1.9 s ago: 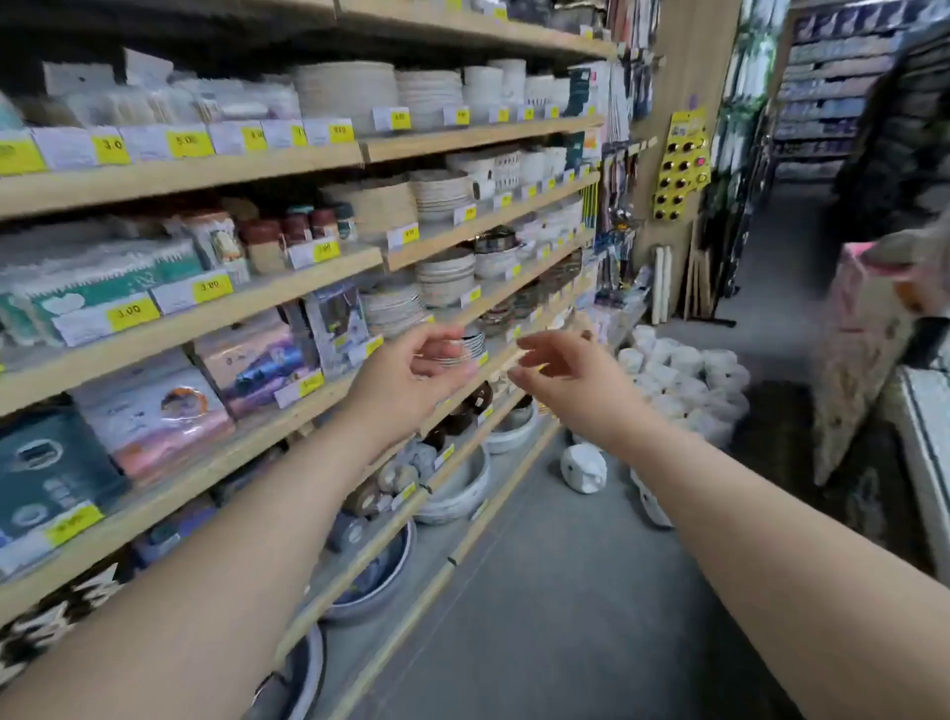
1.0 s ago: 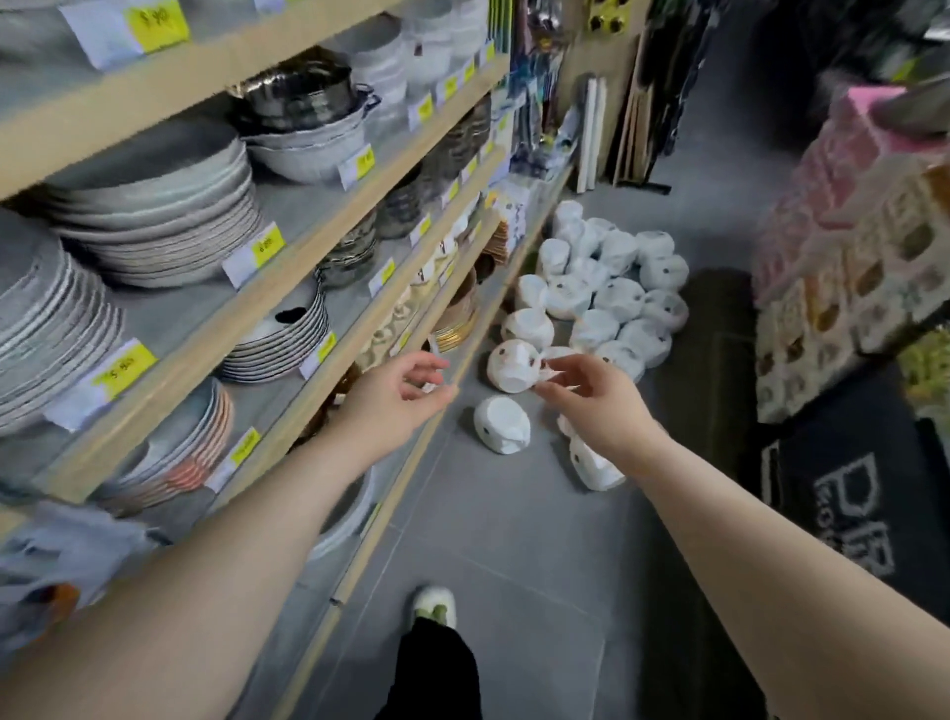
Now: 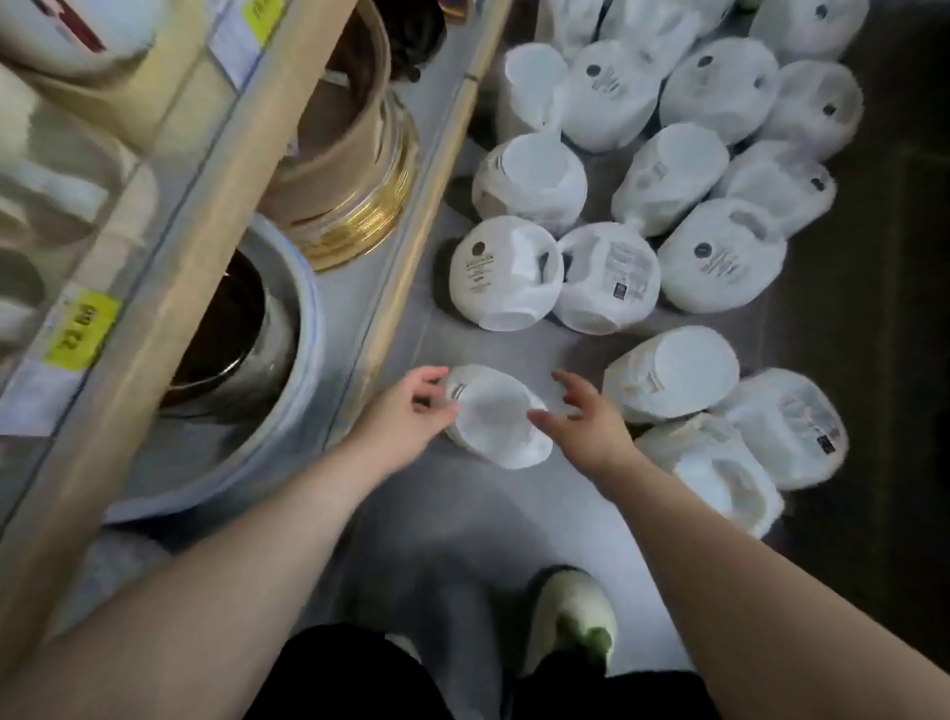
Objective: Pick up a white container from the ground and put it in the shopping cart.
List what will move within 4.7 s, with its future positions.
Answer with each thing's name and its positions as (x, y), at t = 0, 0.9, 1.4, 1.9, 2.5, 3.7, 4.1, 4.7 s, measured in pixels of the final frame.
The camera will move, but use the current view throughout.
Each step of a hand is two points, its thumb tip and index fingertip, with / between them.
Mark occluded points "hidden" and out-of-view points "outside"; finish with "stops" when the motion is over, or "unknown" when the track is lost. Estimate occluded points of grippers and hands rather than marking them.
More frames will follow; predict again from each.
white plastic detergent jug: (496, 416) (503, 385) hidden hidden hidden hidden hidden hidden
left hand: (460, 407)/(449, 372) (503, 357)/(443, 265) unknown
right hand: (527, 411)/(550, 373) (506, 387)/(537, 302) unknown

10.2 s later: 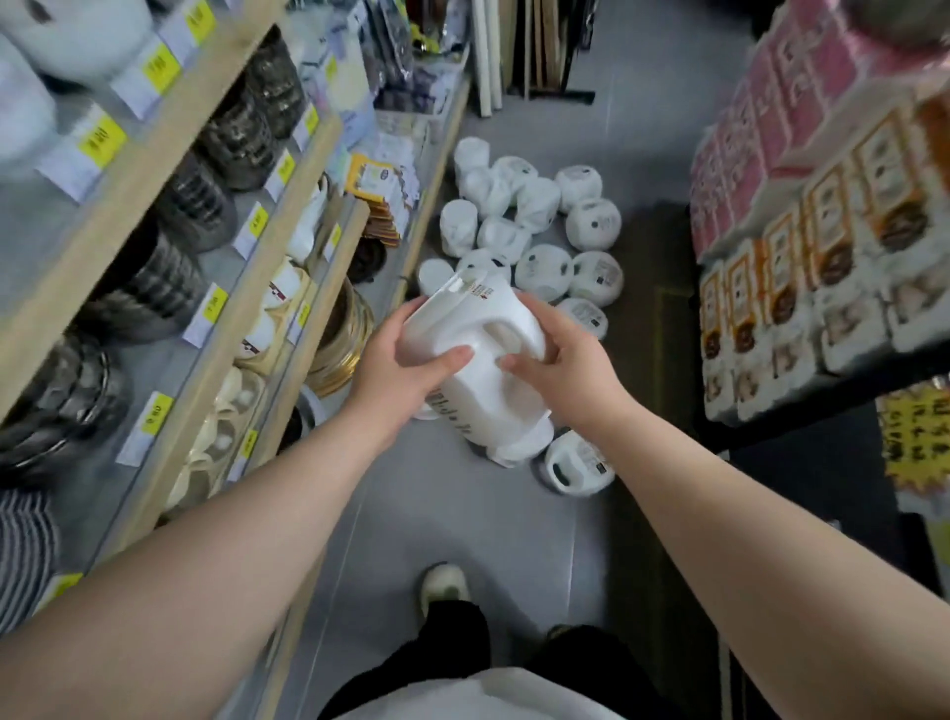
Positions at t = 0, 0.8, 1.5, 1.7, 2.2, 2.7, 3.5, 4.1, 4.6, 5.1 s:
white plastic detergent jug: (478, 356) (190, 616) hidden hidden hidden hidden hidden hidden hidden hidden
left hand: (474, 350)/(437, 298) (168, 692)/outside unknown
right hand: (499, 356)/(509, 289) (212, 638)/(61, 572) unknown

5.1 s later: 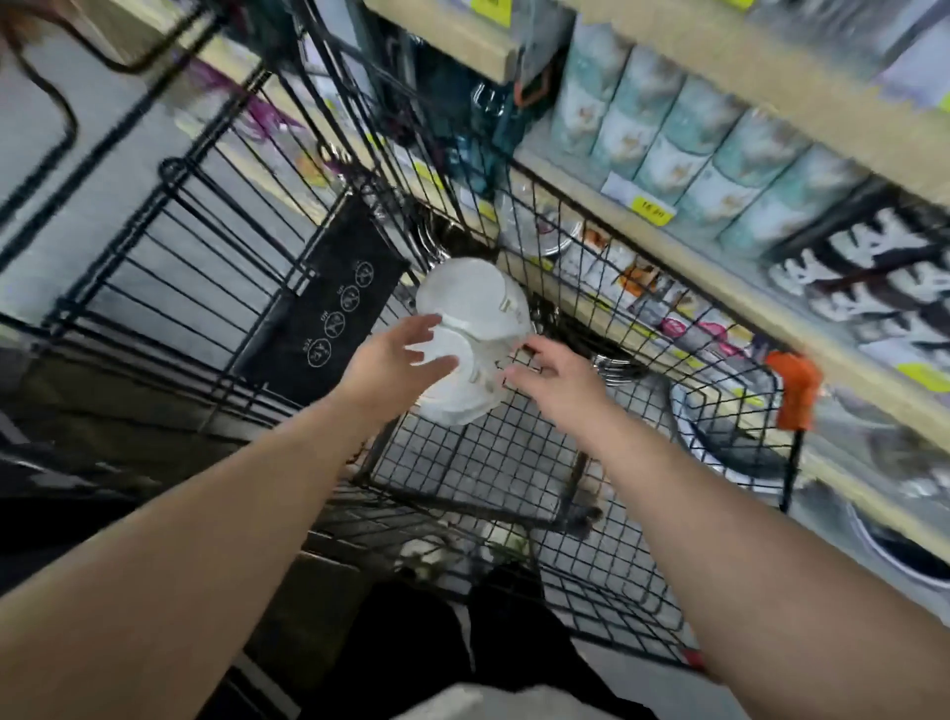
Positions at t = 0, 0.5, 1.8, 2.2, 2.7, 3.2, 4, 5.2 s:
left hand: (456, 356)/(442, 315) (725, 447)/(759, 412) outside outside outside outside outside unknown
right hand: (502, 361)/(519, 327) (785, 488)/(830, 448) unknown

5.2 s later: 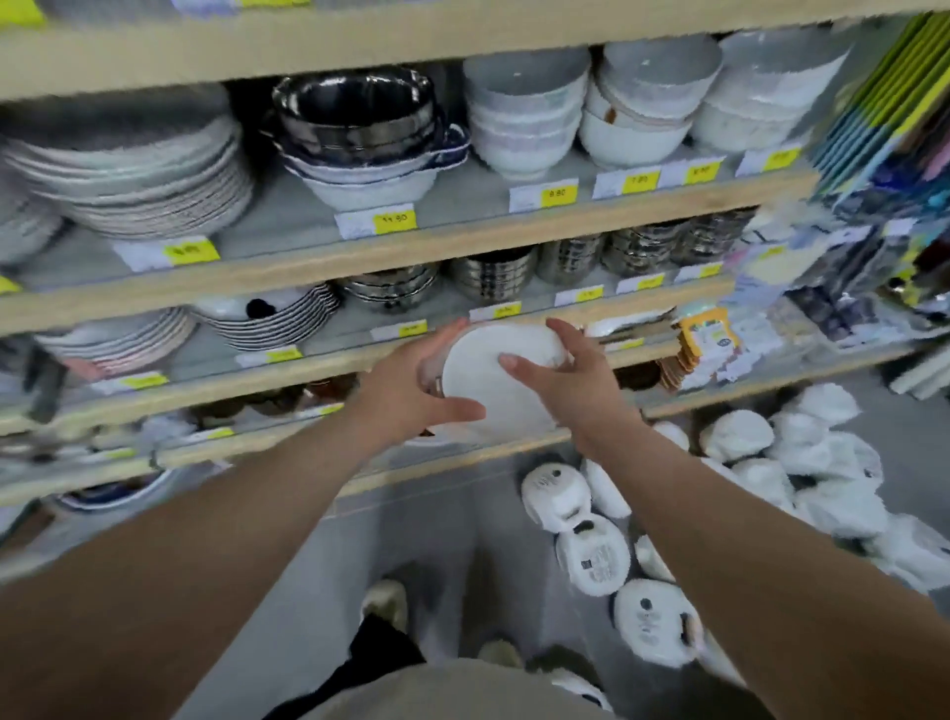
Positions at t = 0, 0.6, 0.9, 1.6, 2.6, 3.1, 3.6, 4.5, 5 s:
white plastic detergent jug: (497, 382) outside outside hidden outside outside outside outside hidden
left hand: (491, 411)/(477, 312) outside outside unknown
right hand: (504, 350)/(542, 318) outside outside unknown

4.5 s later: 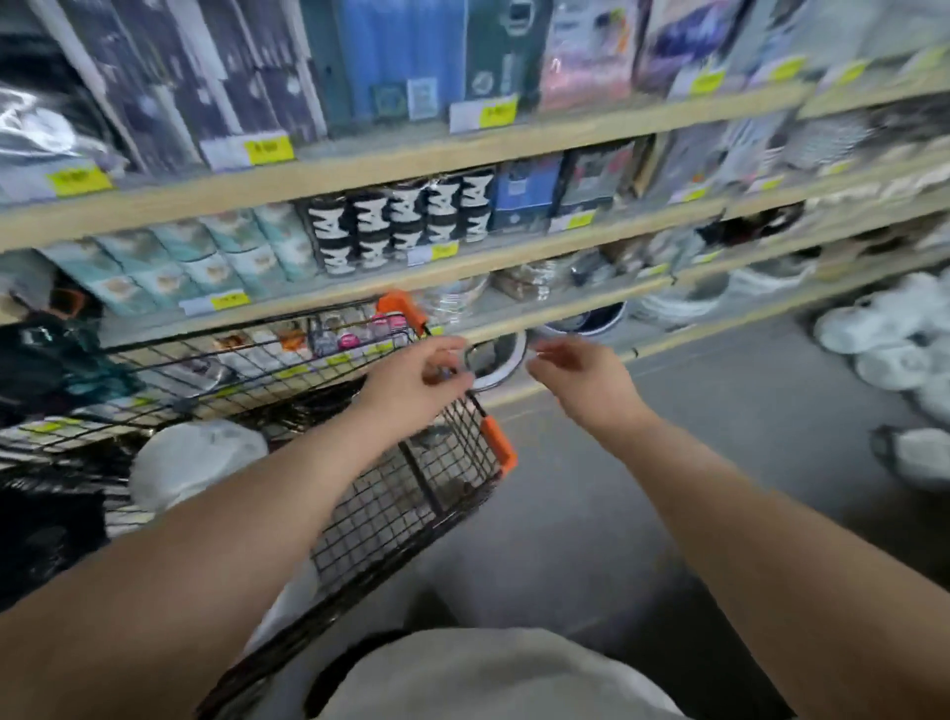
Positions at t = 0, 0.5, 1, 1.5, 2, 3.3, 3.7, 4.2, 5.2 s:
white plastic detergent jug: (920, 456) (920, 456) (920, 456) (920, 456) (920, 456) (947, 440) outside outside outside
left hand: (474, 376)/(471, 342) (788, 275)/(799, 251) outside outside outside outside outside outside outside
right hand: (528, 360)/(529, 354) (839, 281)/(836, 278) outside outside outside outside outside outside outside

